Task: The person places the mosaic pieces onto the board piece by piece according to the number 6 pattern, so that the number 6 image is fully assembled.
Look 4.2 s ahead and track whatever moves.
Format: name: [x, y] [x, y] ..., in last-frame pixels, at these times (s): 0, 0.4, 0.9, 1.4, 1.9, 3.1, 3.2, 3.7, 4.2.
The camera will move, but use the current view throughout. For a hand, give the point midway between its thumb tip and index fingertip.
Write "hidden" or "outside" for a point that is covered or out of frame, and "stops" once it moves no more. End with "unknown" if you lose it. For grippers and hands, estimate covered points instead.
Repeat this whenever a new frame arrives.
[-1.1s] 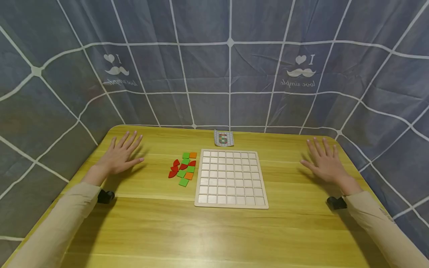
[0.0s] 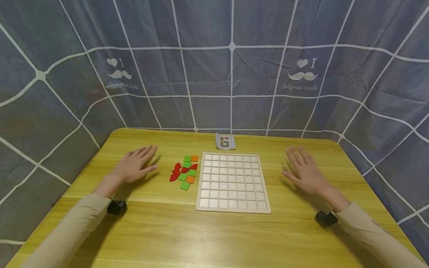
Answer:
left hand: [153, 157] [160, 157] [166, 159] [171, 161] [172, 163] stops
right hand: [282, 161] [270, 168] [258, 179] [255, 184] stops

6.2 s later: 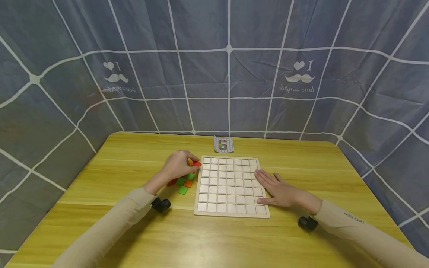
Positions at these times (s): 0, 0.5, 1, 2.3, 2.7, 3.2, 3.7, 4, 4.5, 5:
red quarter-circle mosaic tile: [197, 164] [209, 164] [220, 165] [238, 168] stops
left hand: [196, 165] [207, 165] [218, 166] [235, 168] [236, 168] [235, 168] [235, 168] [235, 167] [222, 161] [202, 159]

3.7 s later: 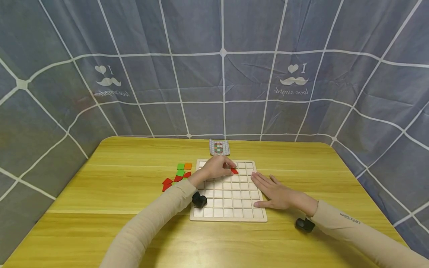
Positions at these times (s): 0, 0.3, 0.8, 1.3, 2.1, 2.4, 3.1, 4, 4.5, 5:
left hand: [232, 171] [231, 170] [218, 164] [198, 163] [184, 166] [185, 166] [185, 167] [185, 168] [186, 166] [192, 167]

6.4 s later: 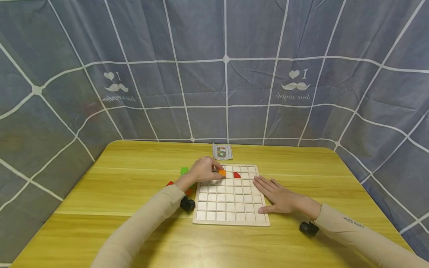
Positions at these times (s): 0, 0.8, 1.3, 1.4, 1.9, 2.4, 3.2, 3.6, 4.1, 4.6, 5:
orange square mosaic tile: [222, 173] [228, 174] stops
left hand: [220, 175] [225, 175] [227, 175] [227, 175] [228, 176] [228, 176] [209, 172] [197, 170] [182, 171] [175, 178] [171, 182]

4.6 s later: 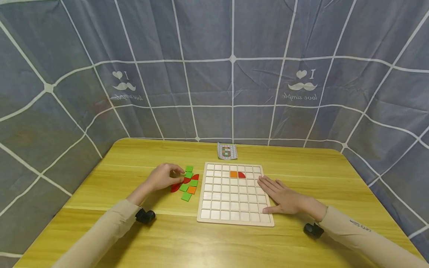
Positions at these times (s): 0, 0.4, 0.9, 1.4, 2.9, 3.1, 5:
red quarter-circle mosaic tile: hidden hidden [177, 183] [176, 178] [173, 176] [175, 177] [199, 169]
left hand: [180, 177] [175, 181] [173, 181] [173, 177] [175, 176] [174, 176] [199, 170]

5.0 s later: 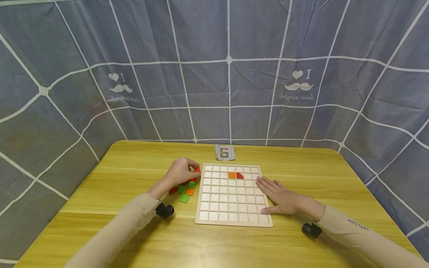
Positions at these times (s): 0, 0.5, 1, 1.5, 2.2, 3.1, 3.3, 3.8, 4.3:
red quarter-circle mosaic tile: [197, 170] [213, 171] [222, 172] [224, 173] stops
left hand: [196, 171] [212, 172] [221, 173] [223, 175] [224, 175] [224, 175] [222, 173] [206, 169] [184, 168]

